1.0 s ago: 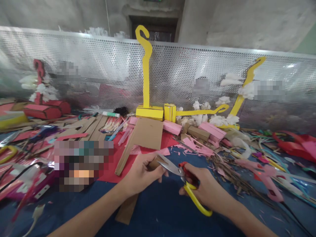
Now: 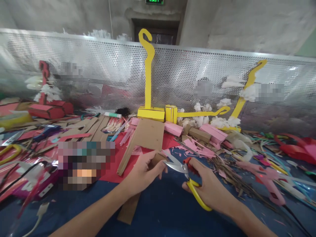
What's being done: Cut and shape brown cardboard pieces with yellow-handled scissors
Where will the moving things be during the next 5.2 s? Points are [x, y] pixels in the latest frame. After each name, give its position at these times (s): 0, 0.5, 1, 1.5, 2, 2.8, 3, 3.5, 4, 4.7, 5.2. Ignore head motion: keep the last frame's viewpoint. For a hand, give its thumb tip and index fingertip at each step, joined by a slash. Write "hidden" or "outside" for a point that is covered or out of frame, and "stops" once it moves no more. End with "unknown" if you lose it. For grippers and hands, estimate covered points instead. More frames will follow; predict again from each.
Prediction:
scissors with yellow and red handles: [187, 172] [185, 176] [185, 175] [186, 174] [190, 163] [181, 171] [180, 174] [180, 174] [188, 162] [178, 165] [180, 164]
short brown cardboard strip: [156, 161] [156, 168] [156, 167] [156, 163] [156, 167] [168, 170] [170, 173] [171, 173] [168, 167] stops
left hand: [166, 162]/[167, 168] [167, 171]/[169, 176] [167, 167]/[169, 175] [168, 164]/[169, 170] [158, 149]/[167, 149] [164, 158]/[162, 158] [166, 161]/[166, 158] [166, 161]/[167, 160] [163, 153]/[157, 157] [164, 154]/[166, 153] [163, 154]/[165, 153]
right hand: [184, 182]/[185, 169] [181, 189]/[190, 181] [179, 191]/[193, 182] [180, 185]/[195, 183] [185, 169]/[192, 167] [178, 182]/[185, 178] [176, 188]/[184, 183] [176, 192]/[183, 186] [183, 172]/[189, 170] [181, 178]/[184, 174] [182, 175]/[185, 176]

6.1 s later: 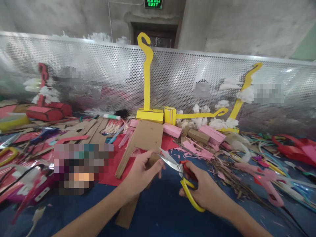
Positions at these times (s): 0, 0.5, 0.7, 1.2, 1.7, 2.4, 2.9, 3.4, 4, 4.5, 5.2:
scissors with yellow and red handles: [182, 170] [184, 170] [188, 161] [182, 164] [183, 167] [183, 167] [183, 167] [183, 168] [188, 159] [185, 171] [184, 174]
short brown cardboard strip: [152, 163] [153, 163] [150, 171] [151, 172] [161, 175] [173, 191] [179, 205] [165, 178] [153, 169] [154, 166] [154, 169]
left hand: [163, 160]/[163, 167] [163, 161]/[162, 169] [159, 153]/[160, 162] [152, 150]/[156, 153] [162, 159]/[159, 157] [173, 174]/[162, 179] [179, 180]/[167, 186] [166, 160]/[166, 161] [163, 156]/[163, 162] [163, 167]/[165, 167] [161, 175]/[166, 174]
right hand: [180, 190]/[186, 179] [181, 185]/[188, 176] [183, 174]/[191, 170] [185, 172]/[185, 164] [188, 176]/[189, 166] [179, 174]/[179, 180] [179, 179]/[181, 193] [192, 179]/[190, 170] [191, 167]/[196, 158] [186, 184]/[188, 165] [185, 187]/[187, 166]

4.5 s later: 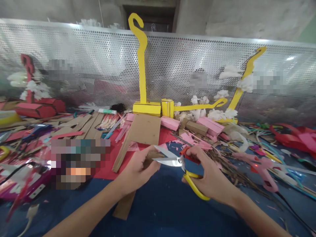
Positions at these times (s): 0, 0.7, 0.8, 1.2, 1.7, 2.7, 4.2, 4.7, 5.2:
scissors with yellow and red handles: [182, 163] [181, 165] [181, 165] [182, 166] [181, 168] [181, 170] stops
short brown cardboard strip: [151, 159] [151, 162] [151, 162] [151, 163] [150, 163] [149, 163] [152, 166] stops
left hand: [160, 160]/[161, 159] [158, 168]/[162, 166] [158, 167]/[162, 166] [158, 170]/[164, 166] [157, 171]/[165, 165] [160, 166]/[160, 169] [163, 170]/[167, 173] [162, 171]/[167, 172] [166, 171]/[170, 171]
right hand: [183, 176]/[186, 157] [182, 179]/[184, 158] [182, 178]/[184, 158] [182, 179]/[183, 158] [182, 181]/[184, 161] [179, 184]/[185, 171] [171, 188]/[183, 177] [176, 183]/[183, 173] [172, 184]/[185, 178]

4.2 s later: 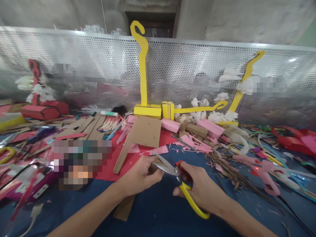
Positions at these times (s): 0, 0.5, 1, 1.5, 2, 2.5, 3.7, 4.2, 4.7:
scissors with yellow and red handles: [179, 174] [181, 172] [180, 174] [178, 172] [178, 172] [179, 173] [189, 156] [184, 158] [184, 159]
short brown cardboard strip: [153, 168] [153, 168] [153, 169] [154, 171] [156, 168] [158, 165] [151, 157] [145, 153] [147, 142]
left hand: [163, 172]/[167, 175] [162, 173]/[167, 174] [166, 173]/[170, 173] [166, 173]/[170, 176] [168, 172]/[166, 177] [168, 169]/[163, 174] [150, 144]/[156, 140] [142, 137]/[154, 137] [147, 140]/[144, 136]
right hand: [171, 190]/[183, 179] [176, 185]/[183, 175] [173, 186]/[185, 180] [172, 184]/[180, 176] [171, 182]/[186, 179] [169, 180]/[187, 181] [181, 160]/[183, 162] [178, 165]/[183, 164] [178, 164]/[184, 165]

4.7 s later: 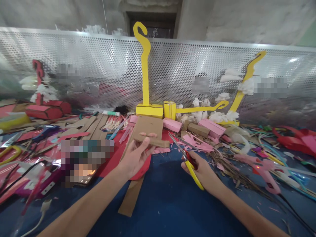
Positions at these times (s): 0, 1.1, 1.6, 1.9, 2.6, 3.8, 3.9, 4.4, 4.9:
scissors with yellow and red handles: [186, 157] [188, 163] [183, 170] [184, 171] [184, 170] [184, 171] [186, 171] [194, 155] [188, 159]
short brown cardboard strip: [151, 141] [154, 165] [156, 164] [157, 165] [158, 163] [158, 164] [159, 164] [154, 169] [157, 164]
left hand: [150, 139]/[147, 135] [165, 151]/[168, 156] [168, 166]/[170, 174] [168, 166]/[169, 175] [166, 166]/[168, 173] [170, 165]/[168, 176] [169, 164]/[168, 175] [162, 153]/[164, 156] [161, 149]/[162, 150]
right hand: [180, 163]/[186, 163] [182, 171]/[188, 167] [181, 182]/[184, 170] [177, 184]/[188, 174] [182, 179]/[185, 168] [175, 184]/[192, 179] [176, 183]/[193, 180] [185, 161]/[190, 161] [182, 167]/[187, 164]

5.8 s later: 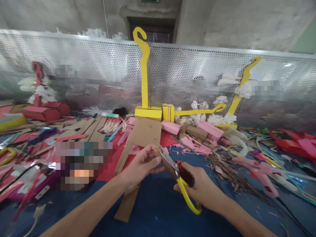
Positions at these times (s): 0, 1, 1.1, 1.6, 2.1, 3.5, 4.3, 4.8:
scissors with yellow and red handles: [178, 170] [179, 170] [179, 168] [186, 161] [184, 163] [184, 161] [184, 160] [181, 163]
short brown cardboard strip: [168, 166] [168, 164] [168, 164] [149, 167] [141, 149] [153, 144] stops
left hand: [162, 158]/[160, 156] [159, 155]/[159, 156] [159, 154]/[160, 154] [154, 148]/[157, 144] [158, 151]/[158, 152] [163, 159]/[163, 158] [161, 155]/[158, 160] [160, 151]/[158, 156]
right hand: [174, 185]/[182, 180] [177, 182]/[184, 180] [177, 179]/[184, 178] [181, 171]/[182, 162] [179, 171]/[180, 163] [178, 170]/[179, 164] [178, 169]/[179, 165] [176, 174]/[181, 169]

